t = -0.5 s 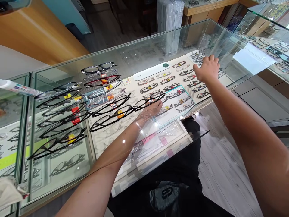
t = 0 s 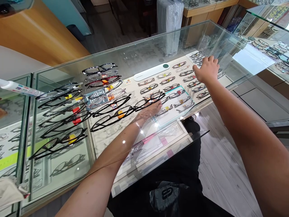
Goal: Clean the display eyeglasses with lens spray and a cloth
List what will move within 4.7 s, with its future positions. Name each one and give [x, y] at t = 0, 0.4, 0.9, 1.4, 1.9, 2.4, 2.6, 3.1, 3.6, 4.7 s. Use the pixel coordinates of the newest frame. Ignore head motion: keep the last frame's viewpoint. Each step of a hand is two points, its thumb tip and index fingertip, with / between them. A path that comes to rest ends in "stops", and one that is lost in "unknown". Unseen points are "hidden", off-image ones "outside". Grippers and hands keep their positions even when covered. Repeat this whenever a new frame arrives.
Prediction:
dark thin-framed eyeglasses: [150, 101] [150, 101] [150, 101] [154, 97] [210, 141] [174, 117] [174, 116] [174, 114] [173, 116] [173, 116]
black eyeglasses with yellow-orange tag: [113, 118] [113, 118] [113, 118] [113, 118] [113, 118] [113, 118] [113, 118] [113, 118] [113, 118] [107, 123]
right hand: [192, 62]/[201, 61] [193, 62]/[201, 62] [194, 65]/[202, 62] [194, 65]/[201, 61] [194, 64]/[202, 61] [193, 63]/[201, 61] [193, 63]/[201, 61] [193, 63]/[201, 61] [194, 63]/[201, 61] [113, 120]/[115, 113]

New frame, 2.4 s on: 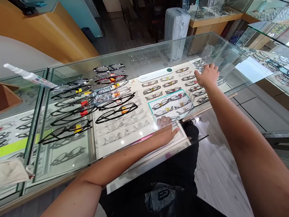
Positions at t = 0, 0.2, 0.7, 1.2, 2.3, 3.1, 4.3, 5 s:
black eyeglasses with yellow-orange tag: [117, 113] [117, 113] [117, 113] [117, 113] [112, 116] [98, 122] [133, 135] [129, 139]
slim black eyeglasses: [116, 101] [116, 101] [116, 101] [116, 101] [115, 104] [112, 104] [137, 120] [135, 119]
left hand: [179, 127]/[173, 126] [178, 125]/[171, 122] [178, 126]/[171, 123] [179, 137]/[177, 136] [14, 160]/outside [3, 141]/outside [4, 136]/outside [4, 135]/outside
right hand: [194, 69]/[202, 67] [195, 69]/[202, 67] [195, 69]/[203, 68] [195, 69]/[203, 68] [117, 115]/[119, 108] [113, 112]/[120, 114] [141, 129]/[143, 129] [139, 130]/[140, 130]

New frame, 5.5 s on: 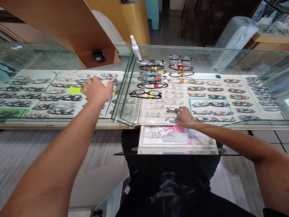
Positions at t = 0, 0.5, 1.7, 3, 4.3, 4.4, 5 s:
clear eyeglasses with orange tag: [181, 81] [181, 81] [181, 81] [181, 81] [179, 79] [174, 105] [174, 122]
right hand: [178, 121]/[177, 121] [177, 120]/[177, 121] [177, 120]/[178, 121] [175, 120]/[174, 117] [180, 93]/[174, 85] [175, 124]/[164, 113] [166, 133]/[167, 129]

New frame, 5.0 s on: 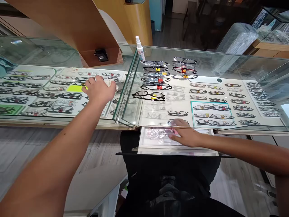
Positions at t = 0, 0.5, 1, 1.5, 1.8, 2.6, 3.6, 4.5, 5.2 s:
clear eyeglasses with orange tag: [176, 125] [178, 107] stops
red and black eyeglasses: [184, 71] [184, 71] [184, 71] [184, 71] [184, 71] [184, 71] [184, 69] [160, 135] [162, 107]
right hand: [168, 135]/[168, 131] [175, 112]/[177, 106] [174, 112]/[177, 107] [174, 112]/[176, 107] [174, 112]/[176, 108] [158, 151]/[175, 150] [187, 74]/[186, 78] [167, 134]/[164, 136] [162, 110]/[159, 109]

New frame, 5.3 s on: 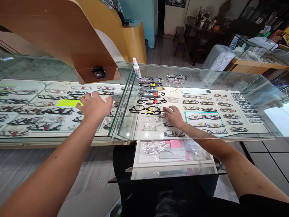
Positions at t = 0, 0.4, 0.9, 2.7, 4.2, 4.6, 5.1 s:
red and black eyeglasses: [168, 111] [172, 104] stops
black-and-white patterned eyeglasses: [177, 77] [177, 77] [177, 77] [177, 77] [175, 77] [168, 73] [153, 159]
right hand: [165, 113]/[162, 112] [172, 107]/[171, 107] [173, 110]/[171, 110] [144, 167]/[155, 164] [177, 79]/[178, 80] [176, 75]/[171, 79] [163, 157]/[160, 161]

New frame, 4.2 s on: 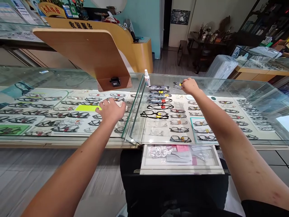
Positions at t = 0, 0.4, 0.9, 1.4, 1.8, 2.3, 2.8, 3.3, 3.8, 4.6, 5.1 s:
black-and-white patterned eyeglasses: [181, 85] [176, 82] [163, 161] [148, 146] [150, 134] [176, 100] stops
right hand: [182, 87]/[183, 88] [182, 84]/[178, 88] [171, 160]/[168, 165] [151, 146]/[146, 143] [156, 136]/[153, 134] [178, 103]/[174, 103] [178, 104]/[176, 104] [178, 105]/[177, 105] unknown

